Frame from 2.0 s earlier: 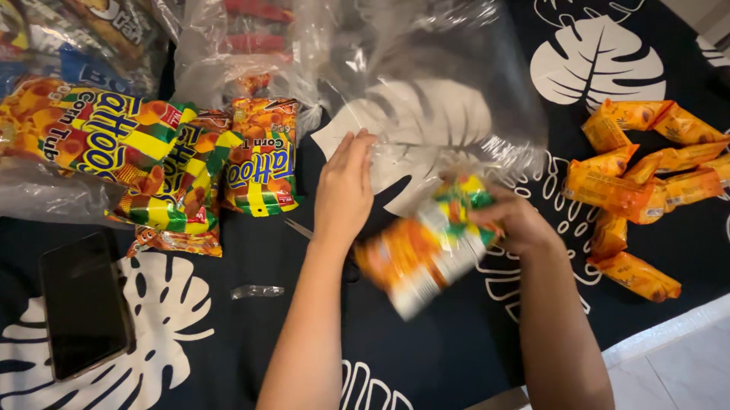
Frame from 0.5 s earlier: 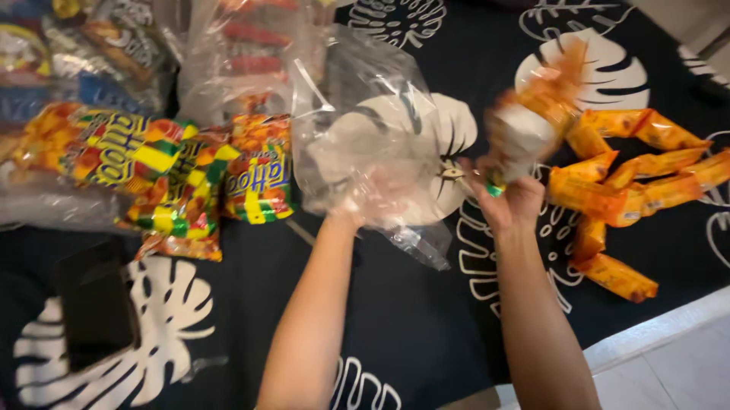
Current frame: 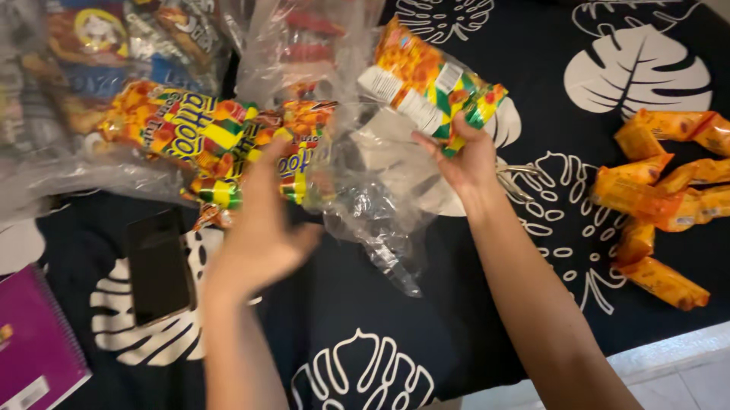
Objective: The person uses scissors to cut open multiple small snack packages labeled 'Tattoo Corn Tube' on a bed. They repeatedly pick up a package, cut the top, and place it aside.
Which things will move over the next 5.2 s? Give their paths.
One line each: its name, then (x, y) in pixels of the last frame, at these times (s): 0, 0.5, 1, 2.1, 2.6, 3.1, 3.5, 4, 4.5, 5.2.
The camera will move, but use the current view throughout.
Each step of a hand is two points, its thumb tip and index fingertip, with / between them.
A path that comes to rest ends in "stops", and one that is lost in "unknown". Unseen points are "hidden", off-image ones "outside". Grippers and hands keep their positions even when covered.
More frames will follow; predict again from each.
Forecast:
Tattoos corn tube snack pack: (431, 85) (569, 96) (522, 196) (475, 148) (434, 159) (451, 122) (442, 117) (368, 119) (430, 126) (340, 93)
clear plastic bag: (371, 182) (438, 92) (445, 92) (363, 106) (402, 140) (456, 148) (433, 139) (416, 141) (452, 144) (376, 128)
left hand: (313, 228)/(284, 147) (407, 164)/(404, 152) (418, 147)/(419, 124) (462, 167)/(469, 136) (505, 197)/(526, 181) (519, 209)/(537, 204) (397, 186)/(385, 152) (369, 166)/(334, 141) (408, 131)/(370, 126) (374, 153)/(391, 155)
right hand: (460, 110)/(445, 97) (599, 132)/(592, 103) (561, 216)/(574, 190) (488, 192)/(480, 172) (473, 196)/(464, 171) (481, 168)/(468, 164) (443, 156)/(454, 157) (380, 155)/(396, 134) (441, 155)/(443, 141) (352, 139)/(349, 78)

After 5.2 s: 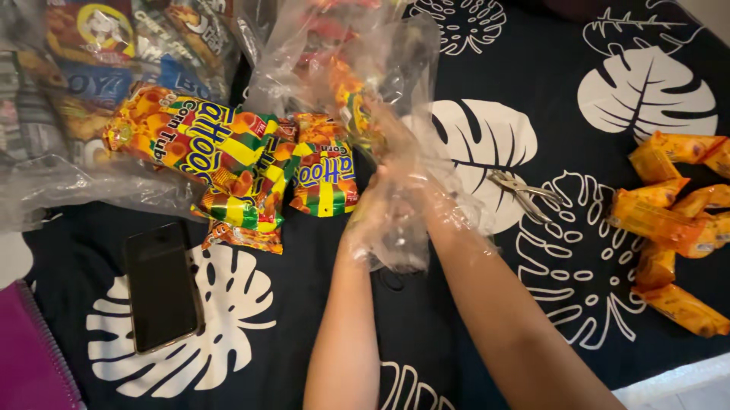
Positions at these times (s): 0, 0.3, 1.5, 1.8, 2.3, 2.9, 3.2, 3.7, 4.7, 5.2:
Tattoos corn tube snack pack: (356, 108) (364, 122) (391, 112) stops
Tattoos corn tube snack pack: (324, 165) (324, 165) (324, 165) (324, 165) (317, 167) (366, 224) (373, 219) (524, 195) (490, 154) (487, 113)
clear plastic bag: (388, 142) (411, 158) (430, 156) (425, 153) (430, 147) (434, 142) (440, 150) (441, 144) (485, 139) (475, 130)
left hand: (383, 168)/(398, 169) (373, 169)/(359, 157) (445, 197)/(438, 147) (432, 220)/(428, 176) (438, 212)/(432, 172) (450, 199)/(432, 165) (452, 196)/(438, 163) (445, 193)/(451, 173) (504, 196)/(515, 156) (512, 207)/(525, 158)
right hand: (365, 156)/(364, 91) (376, 177)/(374, 122) (434, 217)/(421, 181) (451, 186)/(442, 160) (333, 213)/(342, 151) (421, 275)/(374, 211) (421, 248)/(372, 207) (578, 166)/(583, 161) (518, 181)/(530, 160) (487, 167)/(504, 147)

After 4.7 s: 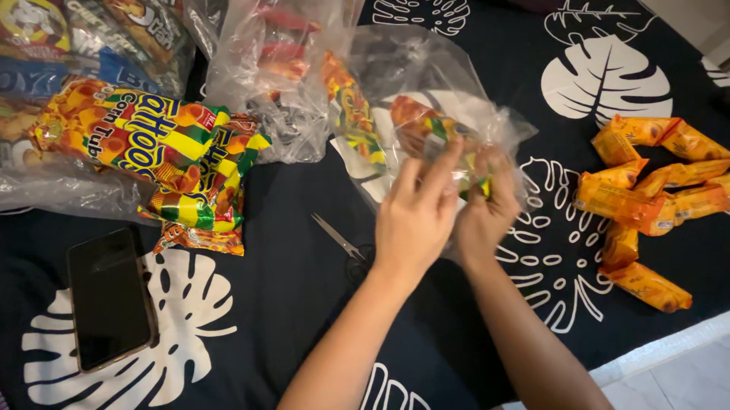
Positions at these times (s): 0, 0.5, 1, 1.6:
Tattoos corn tube snack pack: (439, 142) (434, 101) (359, 114) (348, 104)
clear plastic bag: (428, 125) (417, 117) (427, 123) (452, 136)
left hand: (453, 184)/(457, 141) (461, 194)/(466, 142) (471, 193)/(481, 154) (364, 166)/(351, 152)
right hand: (469, 168)/(480, 146) (440, 157)/(455, 136) (358, 156)/(374, 87) (379, 127)/(400, 110)

